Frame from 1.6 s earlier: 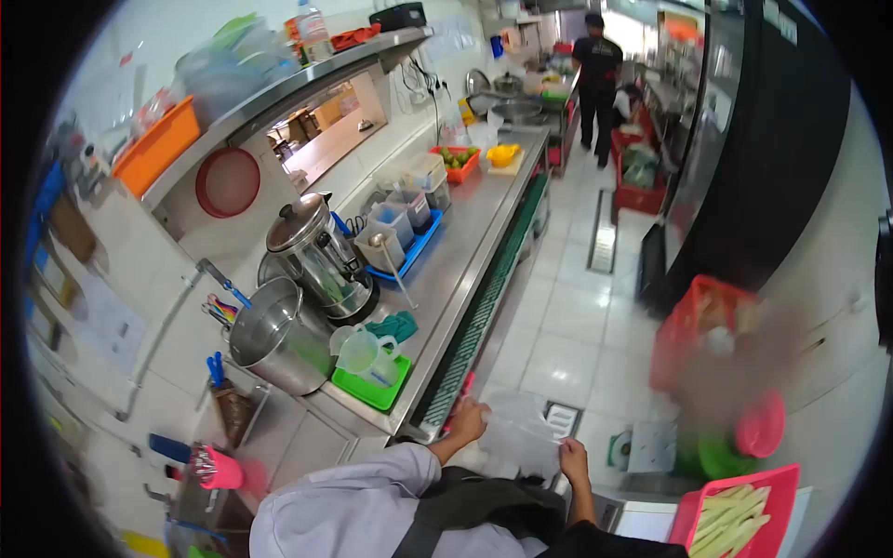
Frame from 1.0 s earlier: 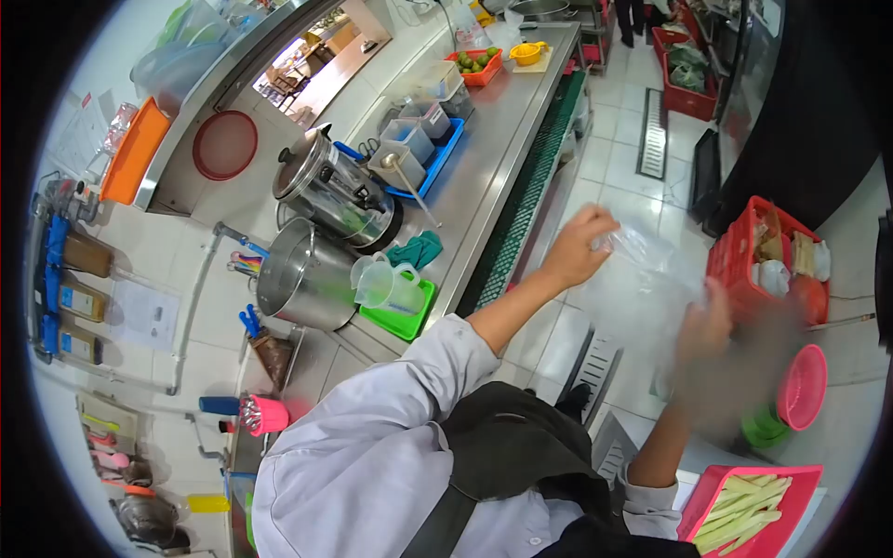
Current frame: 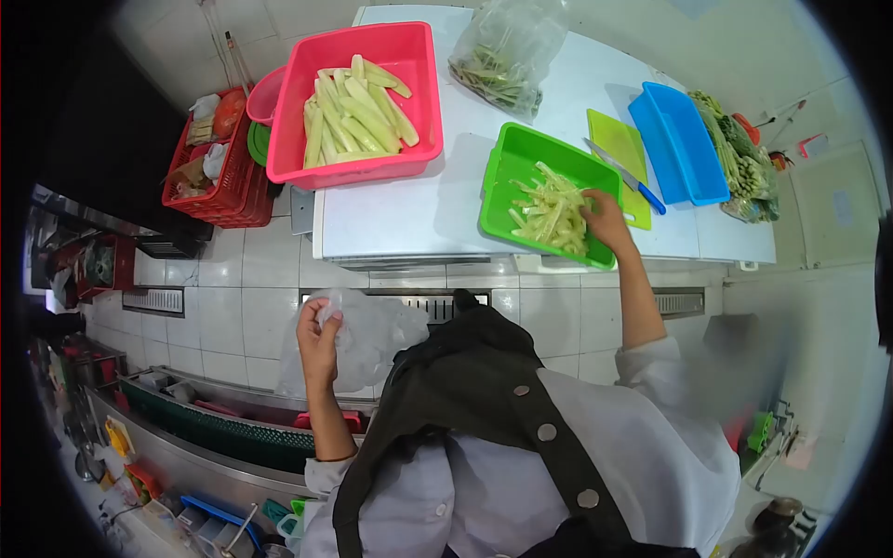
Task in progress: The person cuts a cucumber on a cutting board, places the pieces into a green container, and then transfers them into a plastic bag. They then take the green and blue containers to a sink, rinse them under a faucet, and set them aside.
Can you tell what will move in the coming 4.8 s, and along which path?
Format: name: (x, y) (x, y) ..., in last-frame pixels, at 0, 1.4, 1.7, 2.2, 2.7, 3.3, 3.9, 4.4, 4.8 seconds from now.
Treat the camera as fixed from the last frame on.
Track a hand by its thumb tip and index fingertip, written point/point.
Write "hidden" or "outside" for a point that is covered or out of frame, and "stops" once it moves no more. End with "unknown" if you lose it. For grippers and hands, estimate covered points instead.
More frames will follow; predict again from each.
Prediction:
clear plastic bag: (356, 339) (543, 165) (573, 173) (557, 189) (563, 186) (553, 189) (545, 191) (530, 200) (520, 204)
green plastic tub: (550, 195) (660, 116) (649, 117) (645, 119) (619, 139) (621, 127) (609, 105) (601, 98) (592, 98)
left hand: (337, 316)/(330, 303) (564, 73)/(556, 75) (561, 77)/(529, 50) (543, 138)/(522, 126) (546, 126)/(539, 112) (530, 132)/(517, 103) (520, 138)/(499, 115) (496, 147)/(473, 125) (481, 153)/(464, 133)
right hand: (583, 208)/(587, 192) (727, 140)/(727, 126) (711, 139)/(709, 127) (699, 141)/(700, 126) (666, 142)/(664, 120) (661, 126)/(665, 89) (645, 115)/(640, 73) (628, 113)/(632, 67) (620, 131)/(623, 86)

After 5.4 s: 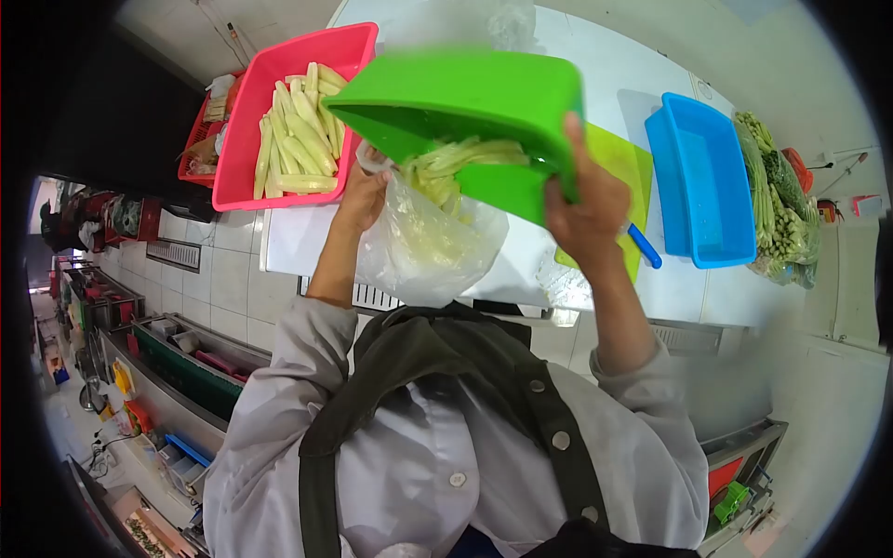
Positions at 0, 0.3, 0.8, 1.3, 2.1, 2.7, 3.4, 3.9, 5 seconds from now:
clear plastic bag: (435, 240) (435, 239) (437, 238) (432, 230) (430, 229) (445, 211) (482, 172) (491, 200) (466, 186)
green plastic tub: (460, 128) (462, 146) (470, 145) (492, 144) (597, 102) stops
left hand: (392, 175)/(382, 137) (393, 171)/(389, 143) (398, 167)/(384, 147) (380, 175)/(368, 161) (401, 154)/(396, 151) (361, 133)/(362, 122) (371, 142)/(356, 106) (467, 224)/(460, 176) (476, 246)/(466, 201)
right hand: (556, 175)/(563, 115) (547, 198)/(547, 142) (558, 203)/(567, 158) (575, 217)/(596, 184) (645, 142)/(669, 138) (525, 176)/(525, 149) (611, 126)/(611, 111) (544, 214)/(529, 177) (465, 220)/(459, 185)

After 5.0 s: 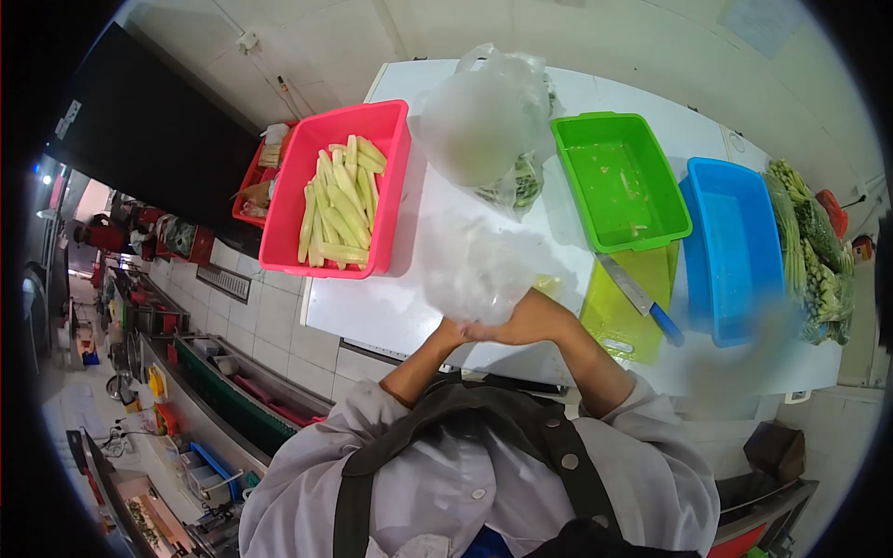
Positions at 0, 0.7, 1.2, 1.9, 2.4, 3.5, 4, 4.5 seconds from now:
clear plastic bag: (486, 272) (471, 191) (437, 216) (446, 219) (446, 192) (441, 217) stops
knife with blue handle: (642, 300) (642, 300) (642, 300) (642, 300) (642, 300) (642, 300) (662, 306) (620, 262)
left hand: (494, 328)/(488, 283) (433, 216)/(401, 182) (426, 361)/(430, 346) (267, 335)/(267, 330) (305, 317)/(306, 313) (382, 367)/(382, 351) (356, 353)/(358, 338) (433, 377)/(440, 368)
right hand: (466, 319)/(467, 283) (526, 228)/(533, 210) (445, 392)/(442, 383) (432, 279)/(444, 249) (426, 217)/(447, 187) (538, 261)/(533, 251) (645, 310)/(661, 291) (630, 317)/(640, 308)

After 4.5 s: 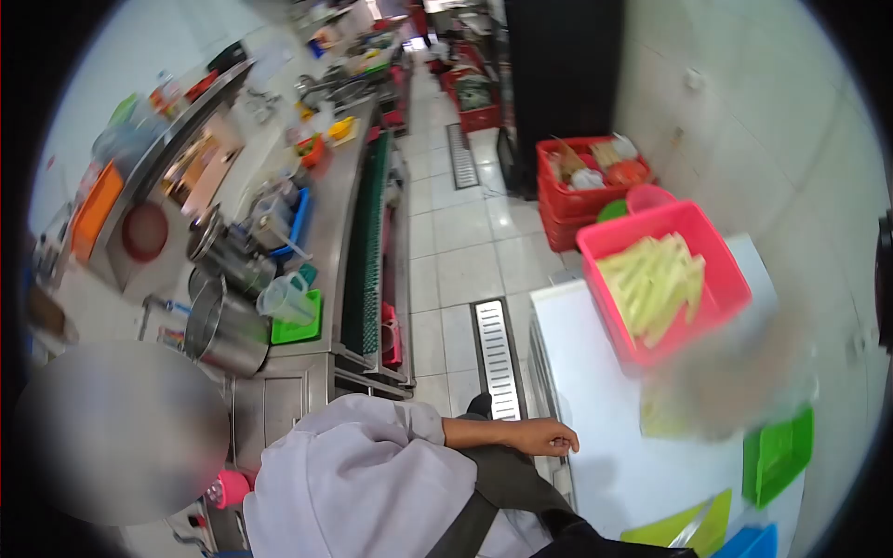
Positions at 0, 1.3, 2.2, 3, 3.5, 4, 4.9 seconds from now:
green plastic tub: (777, 455) (777, 455) (777, 455) (784, 459) (777, 522) outside hidden
blue plastic tub: (746, 544) (746, 544) (746, 544) outside outside outside hidden
knife with blue handle: (692, 527) (659, 547) (672, 557) (666, 555) (666, 555) hidden hidden
left hand: (571, 459)/(579, 458) (669, 487)/(676, 489) outside/(645, 555) (775, 460)/(772, 456) (760, 485)/(766, 479) outside unknown

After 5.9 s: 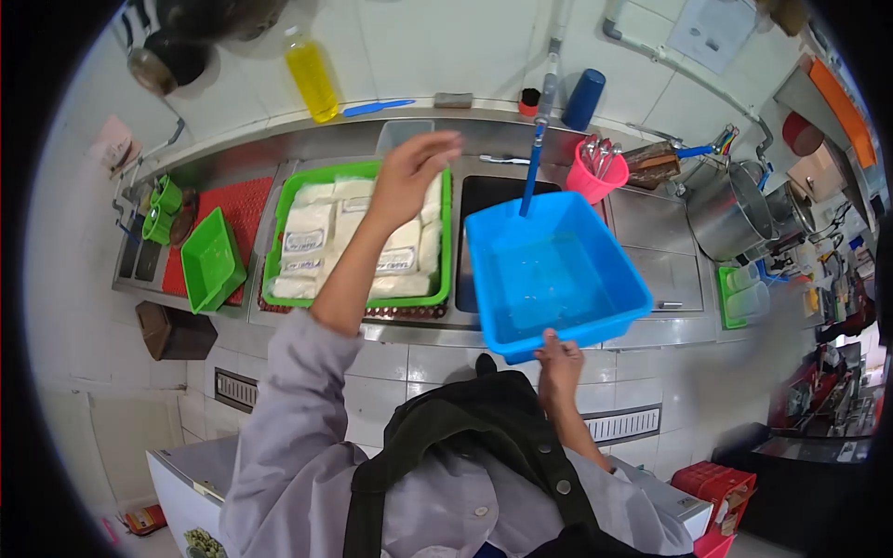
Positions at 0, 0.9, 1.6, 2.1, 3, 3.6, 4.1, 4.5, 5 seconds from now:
green plastic tub: (212, 259) (212, 259) (212, 259) (212, 259) (212, 259) (212, 259) (212, 259) (210, 265) (185, 260)
blue plastic tub: (554, 275) (528, 228) (513, 236) (526, 237) (540, 225) (580, 345) (675, 303) (676, 269) (676, 269)
left hand: (437, 158)/(446, 137) (514, 233)/(510, 225) (497, 308)/(492, 296) (512, 302)/(499, 293) (521, 151)/(486, 157) (549, 435)/(554, 430) (566, 383)/(574, 375) (234, 292)/(234, 298) (186, 303)/(185, 302)
right hand: (555, 331)/(555, 345) (531, 229)/(524, 229) (520, 244)/(511, 248) (564, 301)/(566, 291) (561, 138)/(583, 142) (652, 409)/(659, 398) (702, 371)/(708, 370) (681, 363)/(677, 363) (524, 351)/(524, 351)

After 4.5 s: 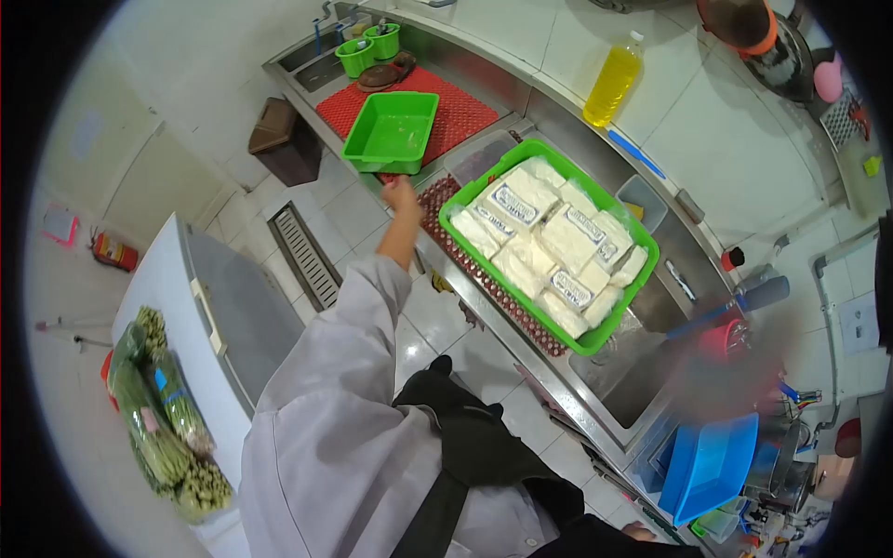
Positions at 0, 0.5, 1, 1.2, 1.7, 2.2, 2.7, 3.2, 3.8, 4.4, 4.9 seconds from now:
green plastic tub: (391, 133) (370, 107) (645, 357) (638, 406) (633, 333) (624, 352) (652, 361) (638, 368) (643, 355) (727, 507) (726, 497)
left hand: (402, 177)/(397, 182) (347, 144)/(346, 142) (611, 408)/(608, 386) (628, 439)/(623, 433) (622, 376)/(618, 368) (627, 373)/(628, 364) (691, 342)/(668, 334) (638, 391)/(641, 377) (705, 334)/(688, 326) (739, 508)/(748, 505) (716, 487)/(723, 485)
right hand: (652, 525)/(648, 523) (590, 434)/(587, 432) (711, 457)/(716, 409) (656, 446)/(670, 422) (647, 365)/(661, 349) (646, 373)/(645, 362) (696, 393)/(691, 383) (664, 373)/(667, 366) (617, 465)/(625, 454) (539, 541)/(549, 538) outside

